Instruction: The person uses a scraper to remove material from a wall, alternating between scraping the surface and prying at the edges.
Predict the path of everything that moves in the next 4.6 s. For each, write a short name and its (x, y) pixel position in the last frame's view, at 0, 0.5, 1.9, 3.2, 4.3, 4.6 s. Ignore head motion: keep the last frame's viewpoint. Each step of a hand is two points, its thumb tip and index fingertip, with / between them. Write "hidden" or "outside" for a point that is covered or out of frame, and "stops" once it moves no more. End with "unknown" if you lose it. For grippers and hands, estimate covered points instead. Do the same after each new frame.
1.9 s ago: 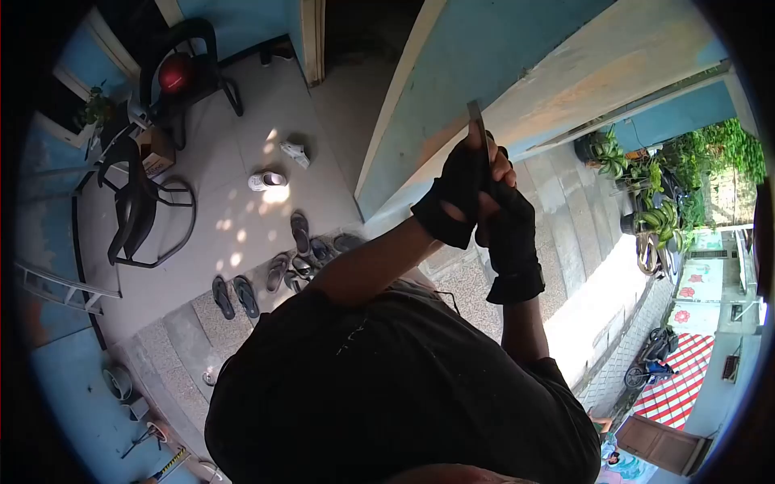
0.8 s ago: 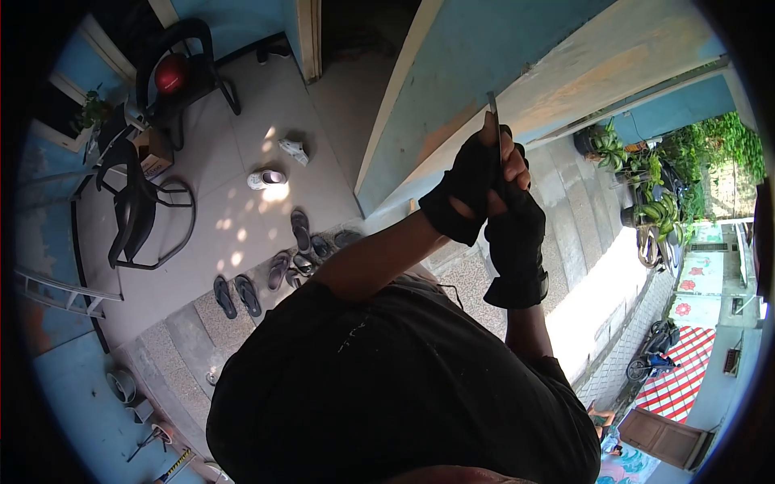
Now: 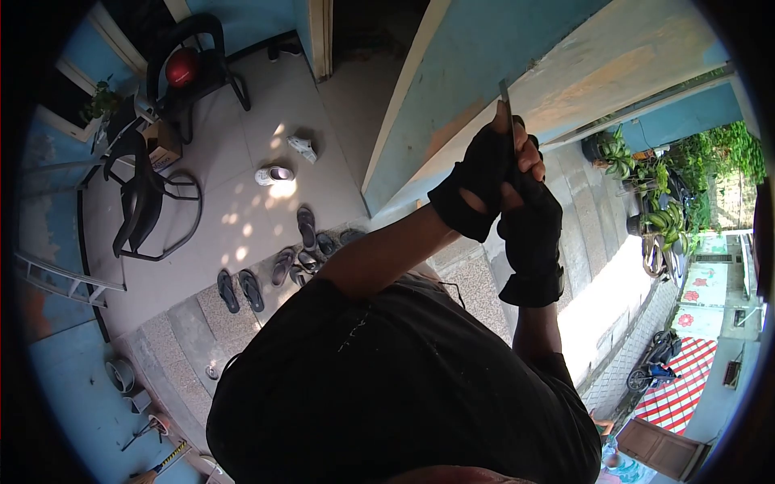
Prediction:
metal scraper with dark handle: (510, 133) (491, 149) (515, 134) (518, 132) (521, 129) (485, 150)
left hand: (488, 99)/(517, 142) (476, 125)/(496, 157) (501, 107)/(518, 142) (496, 102)/(524, 145) (500, 90)/(526, 133) (469, 116)/(489, 149)
right hand: (503, 185)/(503, 164) (486, 195)/(490, 169) (506, 185)/(509, 162) (513, 191)/(514, 174) (517, 184)/(519, 160) (489, 198)/(487, 176)

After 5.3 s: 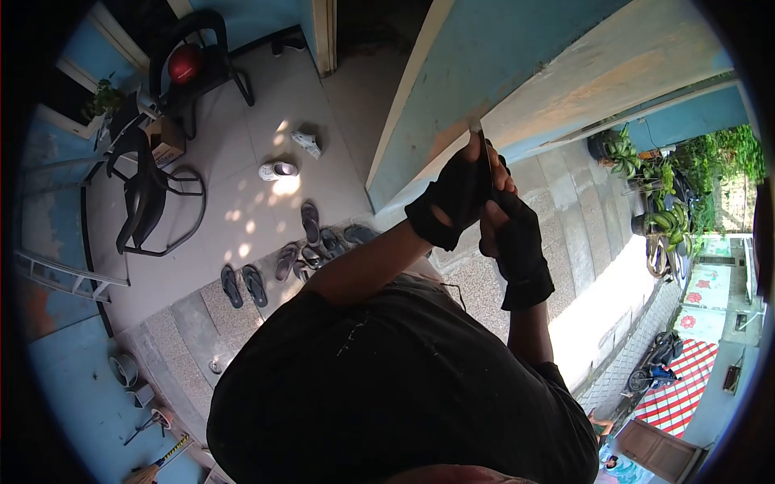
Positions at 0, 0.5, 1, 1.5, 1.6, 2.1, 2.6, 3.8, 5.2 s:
metal scraper with dark handle: (487, 162) (505, 182) (507, 181) (531, 179) (530, 180) (499, 178) (494, 168) (500, 134) (499, 150)
left hand: (471, 134)/(497, 163) (571, 343)/(576, 322) (572, 368)/(595, 357) (534, 234)/(525, 221) (521, 234)/(514, 228) (454, 194)/(432, 205) (488, 182)/(498, 162) (504, 148)/(512, 132) (515, 144)/(507, 144)
right hand: (489, 205)/(483, 188) (508, 209)/(501, 186) (521, 210)/(507, 182) (542, 209)/(524, 177) (541, 210)/(524, 178) (512, 215)/(496, 178) (500, 208)/(484, 166) (515, 195)/(492, 160) (509, 174)/(507, 205)

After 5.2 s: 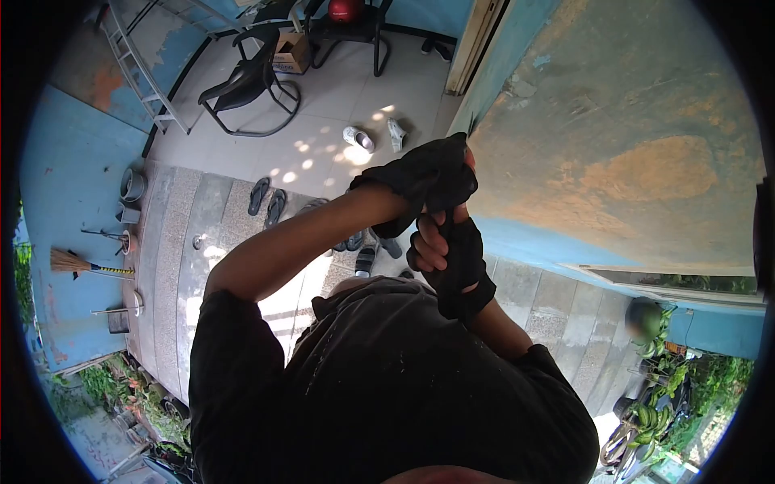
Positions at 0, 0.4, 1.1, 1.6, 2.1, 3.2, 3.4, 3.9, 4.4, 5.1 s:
metal scraper with dark handle: (460, 163) (435, 187) (436, 203) (435, 189) (438, 181) (438, 198) (441, 193) (437, 199) (427, 202) (425, 180)
left hand: (470, 158)/(476, 166) (441, 203)/(444, 198) (439, 215)/(436, 214) (435, 206)/(430, 205) (441, 187)/(435, 190) (437, 206)/(434, 206) (435, 209)/(435, 205) (434, 215)/(431, 209) (431, 215)/(423, 214) (425, 169)/(435, 195)
right hand: (466, 197)/(443, 218) (439, 218)/(416, 232) (424, 240)/(429, 222) (410, 221)/(427, 199) (410, 207)/(436, 185) (412, 240)/(427, 221) (410, 229)/(427, 214) (408, 239)/(421, 231) (412, 224)/(419, 212) (406, 206)/(442, 181)

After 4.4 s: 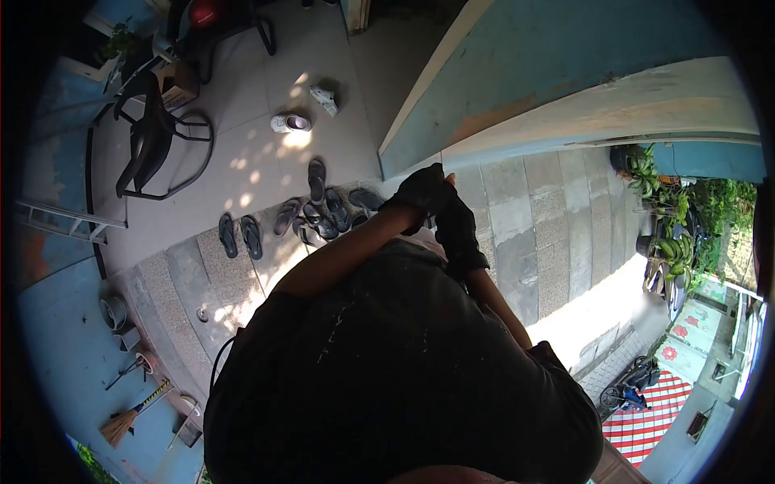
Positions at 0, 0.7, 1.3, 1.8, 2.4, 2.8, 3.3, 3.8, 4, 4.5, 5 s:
metal scraper with dark handle: (441, 169) (480, 172) (538, 146) (533, 147) (525, 150) (517, 156) (499, 157) (631, 224) (612, 216) (589, 191) (612, 171)
left hand: (451, 180)/(438, 181) (482, 163)/(491, 181) (523, 127)/(550, 172) (514, 121)/(540, 164) (510, 129)/(522, 179) (505, 129)/(524, 176) (486, 134)/(505, 174) (544, 107)/(514, 42) (538, 105)/(510, 24) (531, 140)/(534, 79) (575, 159)/(556, 121)
right hand: (443, 201)/(441, 184) (485, 215)/(488, 160) (520, 196)/(549, 154) (518, 205)/(545, 156) (511, 207)/(536, 165) (506, 208)/(525, 163) (494, 213)/(504, 169) (591, 251)/(627, 221) (574, 244)/(608, 214) (563, 221)/(588, 190) (592, 206)/(609, 171)

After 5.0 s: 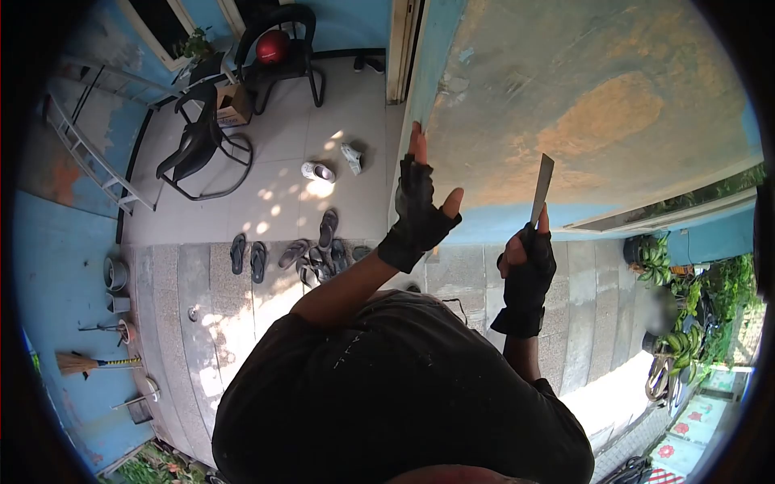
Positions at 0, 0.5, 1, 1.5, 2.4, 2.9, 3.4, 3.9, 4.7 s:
metal scraper with dark handle: (539, 206) (535, 207) (464, 198) (435, 195) (418, 177) (420, 173) (412, 166) (405, 159) (402, 153)
left hand: (457, 174)/(435, 142) (372, 178)/(398, 162) (385, 218)/(398, 222) (417, 217)/(424, 199) (419, 143)/(430, 191) (414, 142)/(416, 187) (412, 131)/(412, 175) (417, 133)/(411, 175) (414, 128)/(400, 161)
right hand: (513, 241)/(538, 208) (519, 244)/(536, 207) (463, 247)/(464, 203) (432, 228)/(437, 193) (390, 214)/(415, 184) (391, 218)/(389, 221) (382, 200)/(381, 198) (371, 193)/(363, 203) (365, 191)/(359, 199)

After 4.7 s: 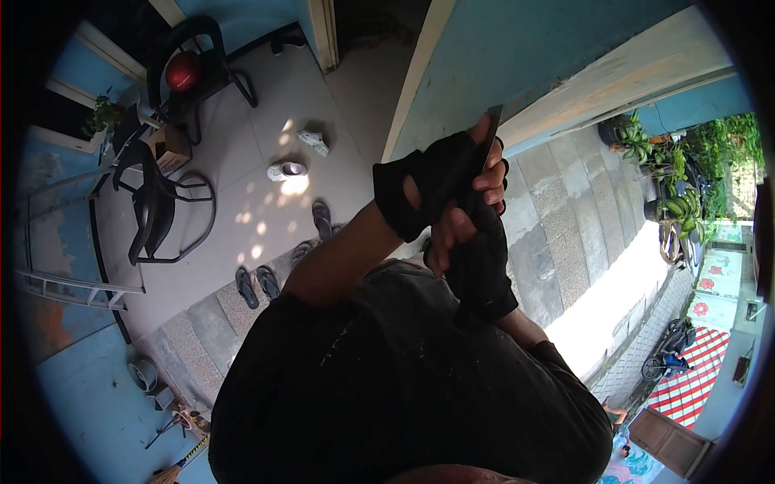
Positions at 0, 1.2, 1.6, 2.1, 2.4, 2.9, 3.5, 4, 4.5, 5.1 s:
metal scraper with dark handle: (483, 152) (532, 155) (516, 153) (508, 156) (511, 153) (505, 156) (506, 151) (499, 153) (524, 154) (540, 148)
left hand: (477, 116)/(487, 164) (515, 116)/(545, 174) (514, 145)/(519, 176) (497, 152)/(507, 180) (510, 145)/(514, 174) (533, 159)/(541, 172) (529, 168)/(525, 164) (527, 159)/(518, 160) (511, 124)/(548, 143) (518, 122)/(542, 165)
right hand: (458, 209)/(449, 219) (515, 221)/(524, 174) (504, 219)/(507, 196) (498, 223)/(500, 207) (506, 218)/(507, 207) (503, 223)/(501, 208) (496, 221)/(498, 202) (494, 214)/(493, 191) (520, 215)/(515, 166) (510, 221)/(517, 193)

